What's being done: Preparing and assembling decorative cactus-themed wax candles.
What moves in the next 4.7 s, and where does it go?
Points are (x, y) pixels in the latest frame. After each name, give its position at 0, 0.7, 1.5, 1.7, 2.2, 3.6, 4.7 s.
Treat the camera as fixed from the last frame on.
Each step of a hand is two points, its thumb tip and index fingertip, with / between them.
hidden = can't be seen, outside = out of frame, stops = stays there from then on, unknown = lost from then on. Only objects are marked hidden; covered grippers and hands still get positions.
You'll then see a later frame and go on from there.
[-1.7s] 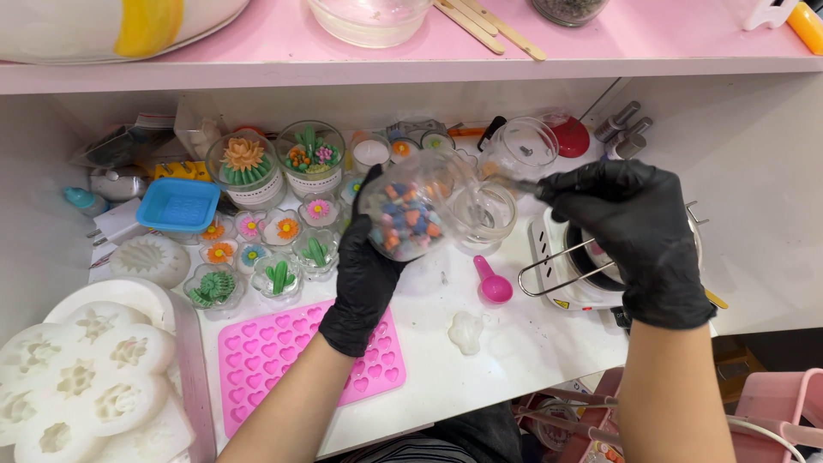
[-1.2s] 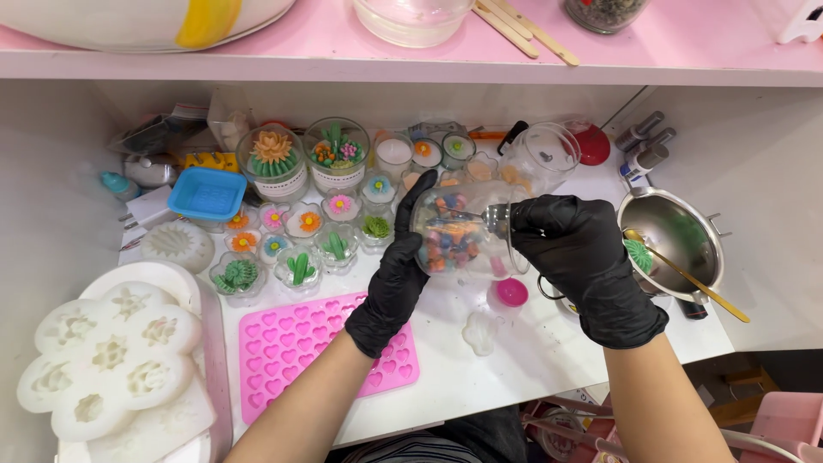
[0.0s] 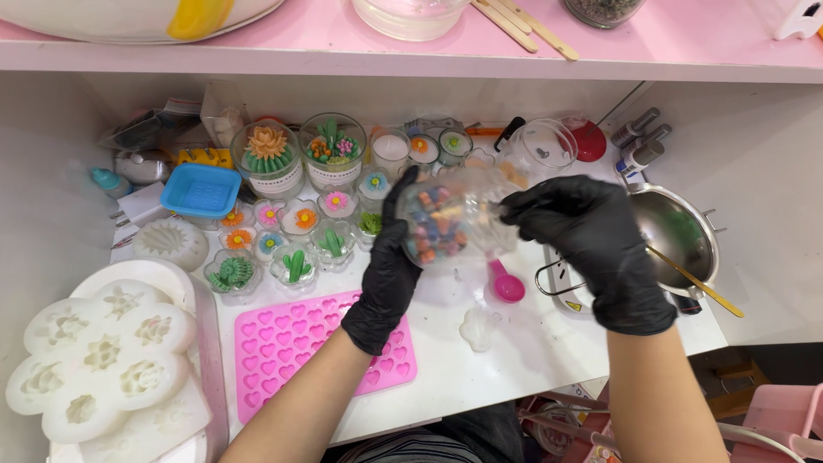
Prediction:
clear jar of colorful wax hearts: (453, 219) (452, 219) (459, 227) (459, 229) (421, 209) (454, 227) (460, 228)
metal tweezers: (499, 212) (504, 219) (475, 223) (477, 220) (514, 202) (478, 244) (475, 237)
left hand: (406, 223)/(413, 175) (396, 218)/(406, 170) (402, 215)/(424, 178) (404, 214)/(426, 178) (365, 208)/(392, 176) (393, 203)/(435, 194) (394, 209)/(438, 216)
right hand: (525, 221)/(514, 204) (535, 232)/(528, 210) (496, 232)/(499, 216) (495, 227)/(500, 211) (545, 218)/(544, 200) (505, 236)/(500, 224) (507, 243)/(511, 228)

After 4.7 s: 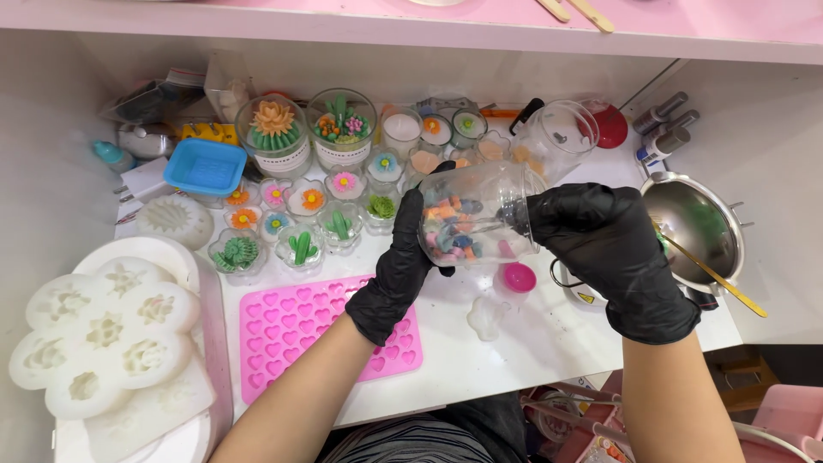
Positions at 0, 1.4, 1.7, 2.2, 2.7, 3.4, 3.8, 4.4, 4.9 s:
clear jar of colorful wax hearts: (477, 213) (470, 206) (474, 222) (483, 236) (482, 232) (439, 191) (418, 179) (403, 165) (406, 165)
metal tweezers: (495, 223) hidden (513, 215) (503, 218) (501, 218) (575, 163) (559, 175) (479, 197) (483, 196)
left hand: (411, 191)/(455, 200) (389, 174)/(454, 202) (407, 184)/(464, 217) (422, 191)/(471, 215) (418, 188)/(463, 207) (368, 169)/(439, 186) (348, 164)/(416, 179) (324, 166)/(390, 175) (330, 164)/(390, 171)
right hand: (529, 230)/(534, 214) (613, 219)/(604, 190) (535, 236)/(529, 216) (535, 221)/(536, 206) (540, 226)/(532, 208) (613, 178)/(609, 159) (584, 182)/(581, 166) (519, 188)/(486, 184) (515, 182)/(494, 178)

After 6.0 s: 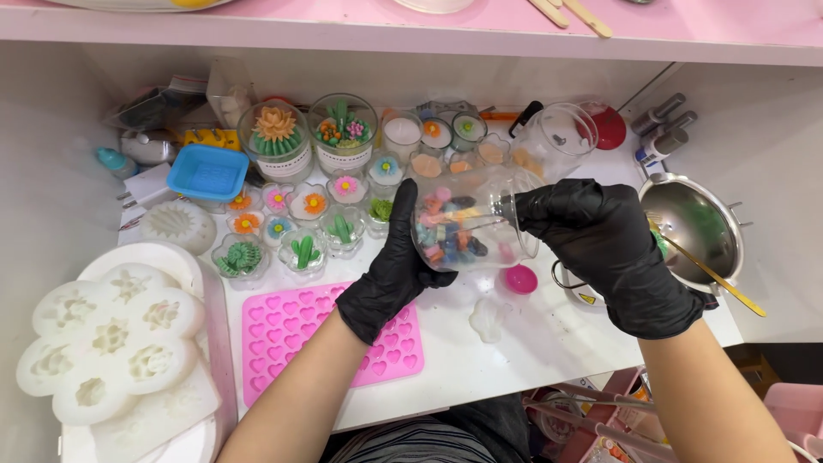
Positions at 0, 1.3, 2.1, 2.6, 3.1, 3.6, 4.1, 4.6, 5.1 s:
clear jar of colorful wax hearts: (469, 221) (471, 222) (465, 216) (467, 216) (449, 201) (458, 205) (475, 229) stops
metal tweezers: (489, 215) (509, 215) (500, 221) (503, 214) (567, 179) (570, 186) (499, 229) (520, 196) (493, 219)
left hand: (406, 182)/(464, 202) (405, 187)/(452, 204) (398, 187)/(440, 197) (404, 187)/(453, 205) (385, 173)/(432, 198) (390, 179)/(445, 192) (411, 187)/(466, 210) (405, 186)/(467, 208) (415, 189)/(468, 205)
right hand: (523, 223)/(518, 202) (553, 224)/(531, 216) (533, 229)/(521, 209) (531, 221)/(522, 204) (605, 187)/(597, 172) (593, 197)/(597, 177) (523, 244)/(502, 230) (536, 201)/(519, 179) (526, 227)/(522, 217)

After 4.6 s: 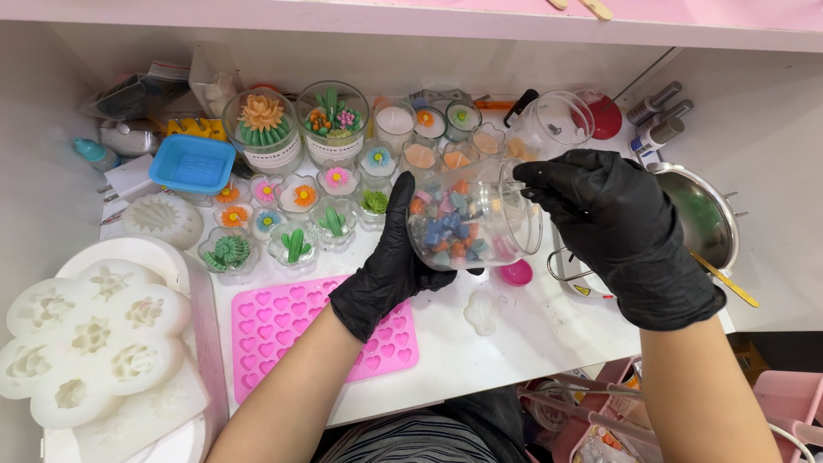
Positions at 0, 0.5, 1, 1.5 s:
metal tweezers: (519, 188) (492, 211) (491, 207) (502, 204)
left hand: (401, 177)/(464, 199) (411, 180)/(465, 197) (410, 182)/(464, 213) (400, 180)/(457, 217)
right hand: (536, 193)/(520, 170) (525, 219)/(521, 209) (510, 218)/(518, 207) (524, 221)/(521, 195)

